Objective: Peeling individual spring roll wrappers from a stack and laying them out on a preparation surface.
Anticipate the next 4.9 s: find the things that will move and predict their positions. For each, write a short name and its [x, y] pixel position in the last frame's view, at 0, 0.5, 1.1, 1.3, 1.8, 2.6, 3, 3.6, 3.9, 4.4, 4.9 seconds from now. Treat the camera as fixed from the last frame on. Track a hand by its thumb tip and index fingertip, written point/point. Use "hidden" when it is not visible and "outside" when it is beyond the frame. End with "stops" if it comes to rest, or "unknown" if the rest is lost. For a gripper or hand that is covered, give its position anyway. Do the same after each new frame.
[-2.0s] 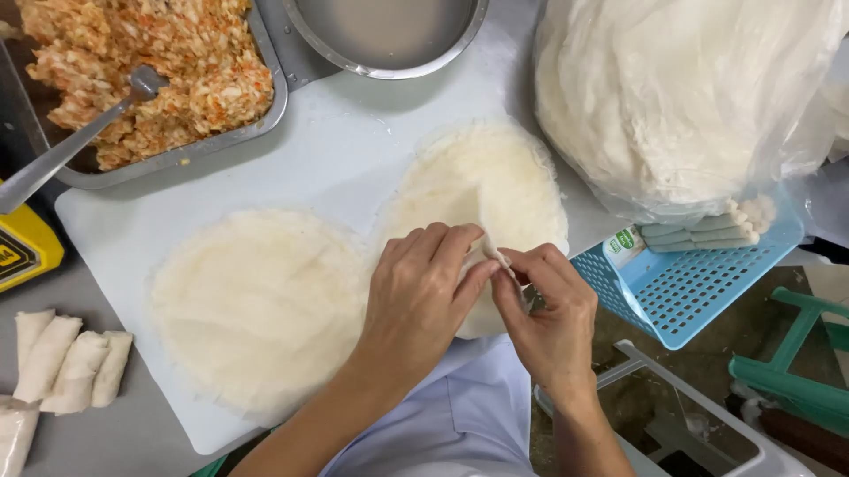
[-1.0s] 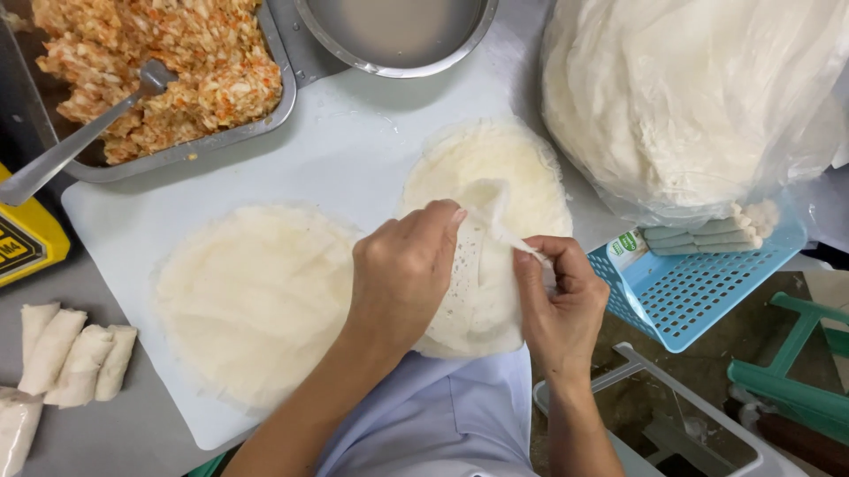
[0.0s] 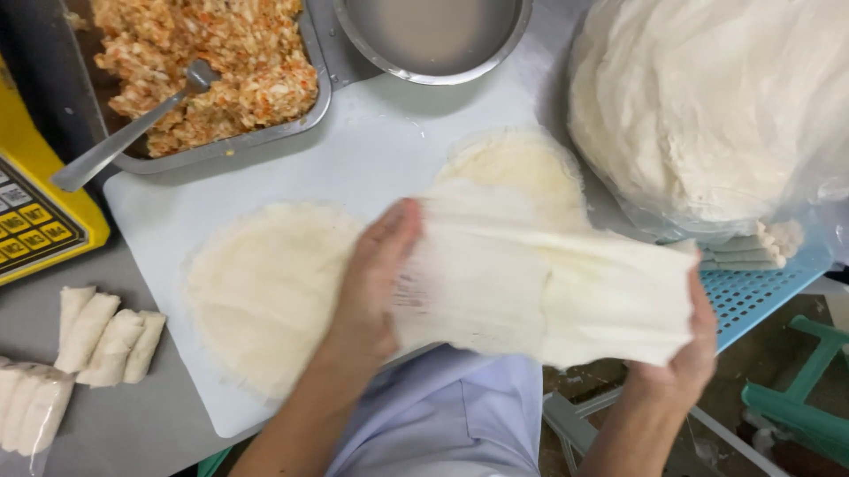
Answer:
thin round spring roll wrapper: [464, 278] [43, 223] [296, 302] stops
thin round spring roll wrapper: [617, 298] [576, 273] [494, 247] [504, 247] [502, 239] [500, 241] [505, 239] [500, 232] [508, 229] [500, 235] [491, 262]
left hand: [415, 205]/[433, 215] [112, 258]/[45, 217] [502, 312]/[507, 290] [524, 300]/[535, 280] [532, 288]/[538, 296] [535, 281]/[530, 298] [523, 268]/[522, 279] [539, 265]/[538, 275] [526, 258]/[520, 274] [530, 255]/[533, 259] [505, 246]/[518, 237]
right hand: [664, 239]/[625, 230] [667, 242]/[624, 204] [576, 273]/[578, 249] [559, 290]/[567, 260] [550, 287]/[554, 271] [543, 296]/[564, 294] [567, 288]/[567, 271] [557, 282]/[558, 276] [563, 264]/[561, 268] [592, 271]/[577, 237] [578, 266]/[572, 272]

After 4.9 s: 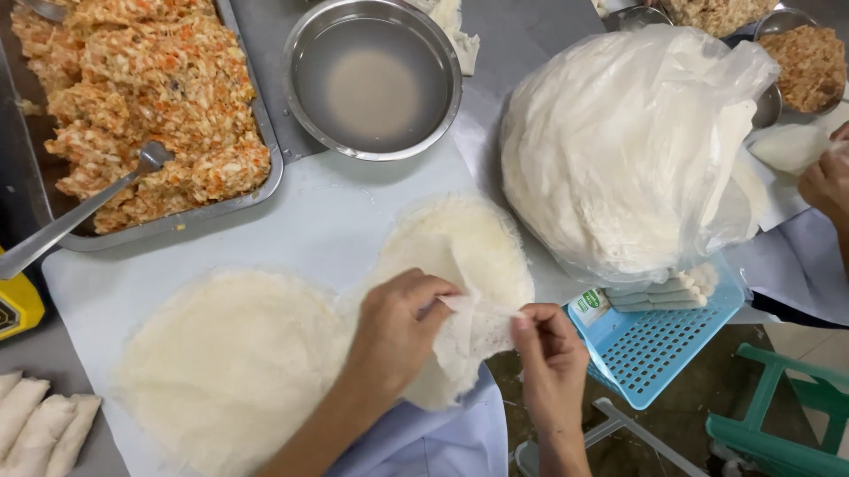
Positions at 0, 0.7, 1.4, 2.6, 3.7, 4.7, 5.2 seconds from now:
thin round spring roll wrapper: [438, 318] [449, 332] [452, 338] outside [252, 366] [185, 391] hidden
thin round spring roll wrapper: hidden hidden hidden [697, 383] hidden outside [173, 424]
left hand: [450, 302]/[461, 293] [466, 327]/[456, 326] [461, 348]/[457, 296] [85, 332]/[62, 301] [144, 343]/[137, 315] outside [197, 358]/[183, 327]
right hand: [518, 319]/[513, 324] [513, 334]/[503, 329] [515, 318]/[506, 308] [744, 347]/[732, 361] [310, 312]/[306, 285] outside [286, 324]/[284, 279]

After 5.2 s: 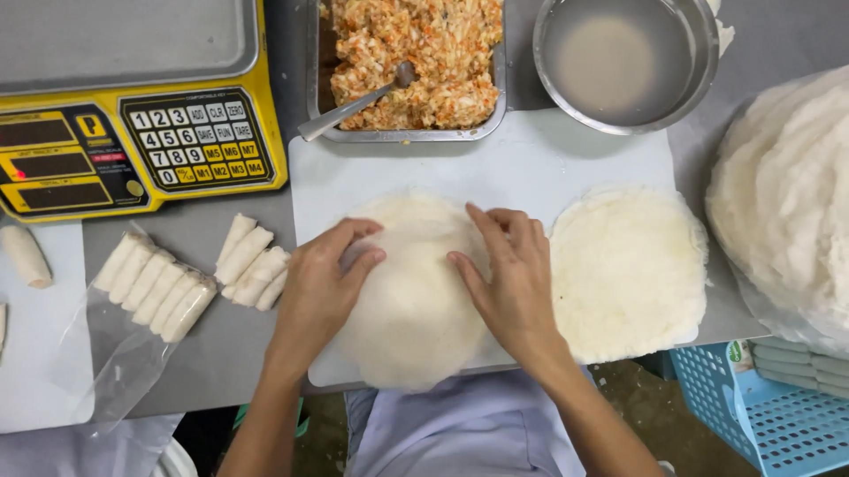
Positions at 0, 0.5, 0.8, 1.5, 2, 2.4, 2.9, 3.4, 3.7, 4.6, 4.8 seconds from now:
stack of spring roll wrappers: [626, 273] [615, 272] [617, 274] [629, 266] [639, 269] [658, 273] [629, 300] [638, 327] [598, 286] [694, 244] [694, 244]
thin round spring roll wrapper: [414, 298] [422, 278] [434, 279] stops
thin round spring roll wrapper: hidden hidden hidden hidden hidden [636, 313] [600, 288] [537, 273] [394, 208] [569, 329] [606, 357]
left hand: [380, 260]/[377, 230] [453, 283]/[425, 211] [556, 355]/[581, 317] [609, 352]/[613, 363] [621, 344]/[628, 356] [607, 290]/[605, 303] [585, 293]/[621, 281] [510, 212]/[516, 214] [397, 198]/[401, 190] [573, 334]/[596, 310] [626, 371]/[669, 320]
right hand: [462, 257]/[477, 216] [625, 278]/[680, 238] [672, 316]/[696, 300] [694, 307]/[681, 309] [614, 357]/[630, 322] [650, 370]/[660, 347] [684, 366]/[687, 344] [691, 325]/[690, 332] [651, 279]/[657, 281] [630, 369]/[607, 345] [627, 384]/[595, 363]

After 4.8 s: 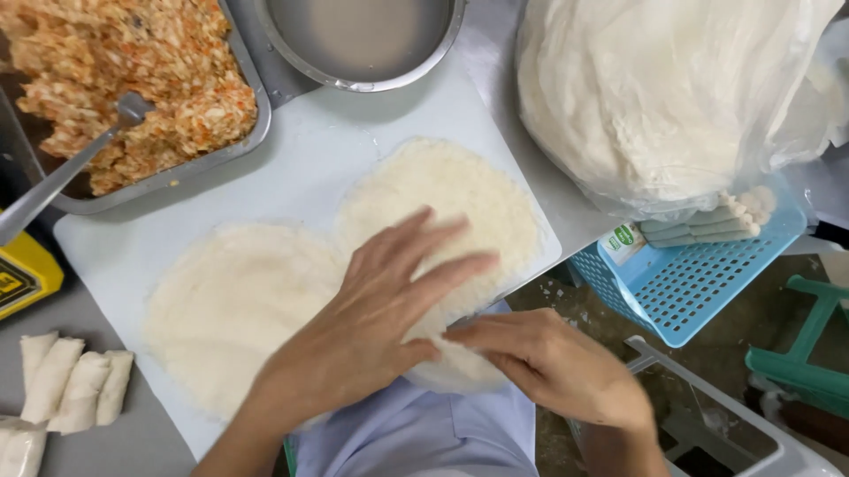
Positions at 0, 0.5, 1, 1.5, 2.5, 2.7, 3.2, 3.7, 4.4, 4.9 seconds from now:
thin round spring roll wrapper: [444, 331] [417, 267] [411, 259] [412, 264] [418, 264] [426, 271] [426, 264] [447, 280] [448, 298] [434, 286]
left hand: [443, 350]/[485, 272] [373, 254]/[368, 200] [470, 307]/[465, 252] [457, 298]/[465, 275] [455, 303]/[466, 286] [447, 281]/[458, 277] [428, 270]/[439, 277] [430, 284]/[450, 270] [393, 260]/[401, 264] [382, 249]/[390, 239]
right hand: [481, 344]/[452, 333] [522, 285]/[489, 271] [480, 307]/[487, 290] [486, 308]/[507, 305] [504, 303]/[502, 272] [489, 292]/[489, 308] [503, 294]/[496, 295] [479, 269]/[480, 268] [495, 247]/[490, 249] [466, 253]/[490, 190]

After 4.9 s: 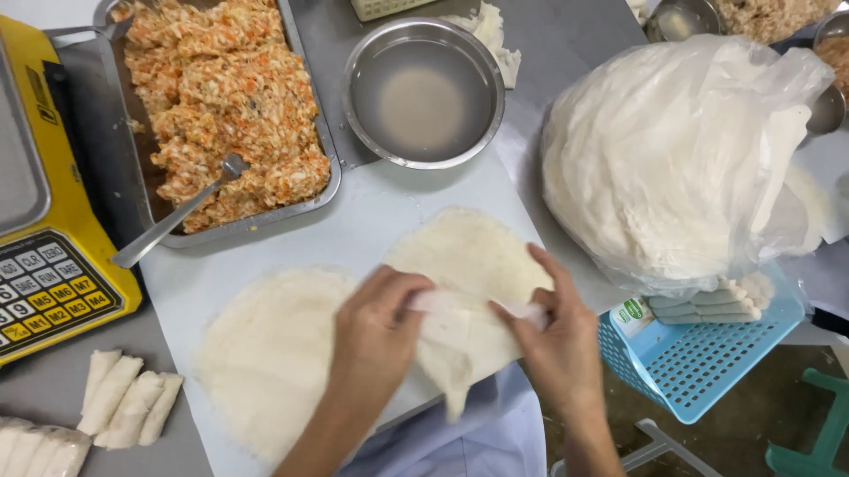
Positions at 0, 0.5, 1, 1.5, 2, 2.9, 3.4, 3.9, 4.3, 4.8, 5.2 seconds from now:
stack of spring roll wrappers: [467, 258] [467, 258] [467, 258] [467, 258] [467, 258] [467, 258] [467, 258] [467, 258] [467, 258] [468, 291] [467, 286]
thin round spring roll wrapper: [464, 338] [475, 325] [475, 307] [470, 306] [471, 321] [345, 315] [304, 353] [297, 363] hidden hidden hidden
thin round spring roll wrapper: hidden hidden hidden hidden hidden [600, 338] [586, 338] outside [300, 363] [301, 354] [301, 354]
left hand: [426, 300]/[433, 292] [456, 308]/[446, 296] [476, 314]/[454, 306] [469, 306]/[453, 288] [439, 288]/[441, 282] [225, 287]/[249, 289] [357, 398]/[354, 349] outside/[226, 385] [266, 360]/[225, 311] [454, 372]/[432, 314] [499, 347]/[513, 332]
right hand: [495, 310]/[518, 258] [482, 319]/[499, 304] [495, 305]/[507, 301] [495, 299]/[499, 295] [507, 292]/[510, 287] [690, 332]/[653, 298] [622, 328]/[604, 277] outside [431, 288]/[420, 269] [531, 272]/[539, 265] [559, 304]/[545, 288]

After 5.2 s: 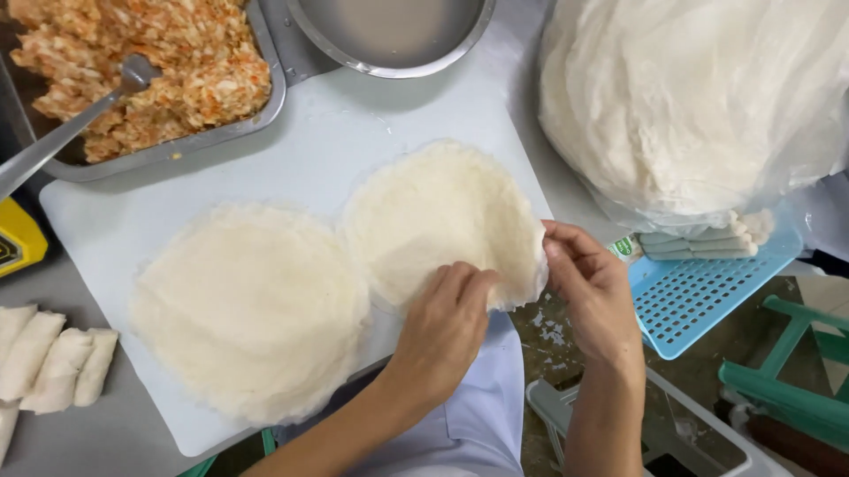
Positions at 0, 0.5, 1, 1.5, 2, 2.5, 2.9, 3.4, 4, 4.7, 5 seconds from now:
stack of spring roll wrappers: [444, 228] [441, 224] [442, 223] [438, 222] [511, 243] [471, 239] [465, 266] [499, 207] [578, 210] stops
thin round spring roll wrapper: hidden hidden hidden [464, 243] [435, 256] [386, 274] [412, 287] outside [416, 248] stops
left hand: [481, 295]/[497, 278] [507, 259]/[514, 258] [498, 260]/[510, 265] [494, 262]/[457, 207] [396, 226]/[412, 226] [306, 267]/[328, 304] [428, 255]/[431, 249] [91, 241]/outside [345, 316]/[312, 245] [484, 315]/[485, 263] [477, 316]/[473, 267]
right hand: [550, 246]/[534, 227] [530, 256]/[525, 241] [520, 263]/[528, 251] [519, 266]/[513, 263] [560, 215]/[554, 225] [520, 233]/[507, 224] [474, 291]/[480, 237] [536, 201]/[528, 190] [534, 232]/[465, 219] [497, 313]/[499, 289] [490, 315]/[496, 293]

